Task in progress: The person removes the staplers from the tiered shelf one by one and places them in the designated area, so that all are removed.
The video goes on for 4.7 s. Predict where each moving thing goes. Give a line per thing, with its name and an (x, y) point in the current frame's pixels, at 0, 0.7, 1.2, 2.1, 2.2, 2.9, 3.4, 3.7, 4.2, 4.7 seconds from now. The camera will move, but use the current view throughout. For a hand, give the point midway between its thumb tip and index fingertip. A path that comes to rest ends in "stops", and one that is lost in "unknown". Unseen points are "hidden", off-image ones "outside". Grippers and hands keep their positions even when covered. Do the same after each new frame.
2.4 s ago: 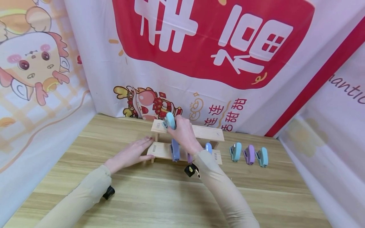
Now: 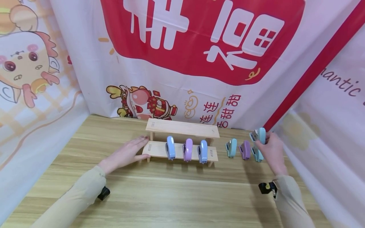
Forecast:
teal mini stapler: (259, 136) (276, 143) (276, 148) (273, 152) stops
right hand: (257, 139) (272, 148) (273, 154) (272, 156) (272, 156) (272, 157) (275, 155) (273, 152) (258, 151) (241, 155)

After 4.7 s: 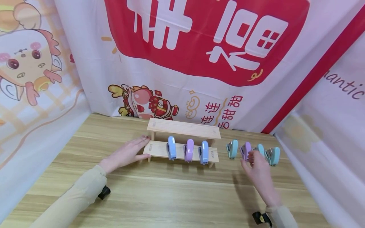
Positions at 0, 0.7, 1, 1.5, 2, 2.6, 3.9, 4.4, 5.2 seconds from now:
blue mini stapler: (204, 153) (204, 153) (204, 153) (204, 151) (204, 151) (215, 154) (239, 166) (238, 169) (237, 170)
right hand: (242, 157) (211, 158) (204, 155) (200, 152) (202, 152) (214, 156) (237, 168) (236, 170) (236, 171)

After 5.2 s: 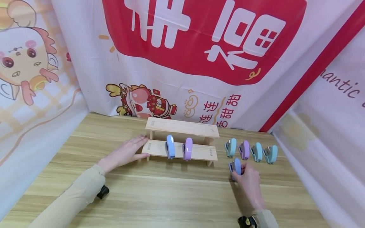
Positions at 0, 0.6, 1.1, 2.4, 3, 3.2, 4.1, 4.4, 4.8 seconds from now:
purple mini stapler: (188, 149) (188, 149) (188, 149) (188, 147) (188, 147) (188, 147) (201, 147) (213, 148) (229, 150)
right hand: (234, 170) (235, 164) (225, 155) (183, 149) (183, 149) (183, 149) (198, 150) (210, 150) (227, 153)

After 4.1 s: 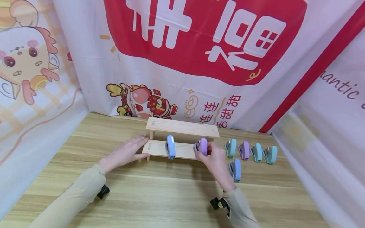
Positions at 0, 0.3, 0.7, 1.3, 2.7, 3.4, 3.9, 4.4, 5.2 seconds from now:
purple mini stapler: (201, 148) (213, 148) (230, 151) (248, 158) (255, 170) (253, 171) stops
right hand: (198, 150) (210, 150) (227, 153) (245, 160) (252, 172) (251, 172) (251, 172) (252, 170) (241, 154)

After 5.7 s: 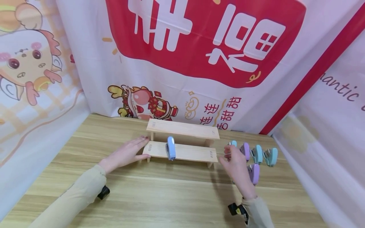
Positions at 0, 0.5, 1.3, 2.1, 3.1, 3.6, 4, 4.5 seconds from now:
blue mini stapler: (171, 148) (171, 148) (171, 148) (171, 147) (174, 148) (189, 148) (204, 149) (227, 152)
right hand: (218, 152) (196, 152) (173, 152) (169, 150) (173, 151) (188, 151) (203, 152) (226, 155)

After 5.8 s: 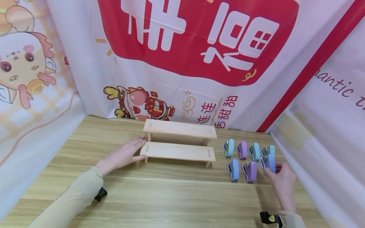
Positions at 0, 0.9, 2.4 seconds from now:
blue mini stapler: (269, 163) (267, 171) (265, 172)

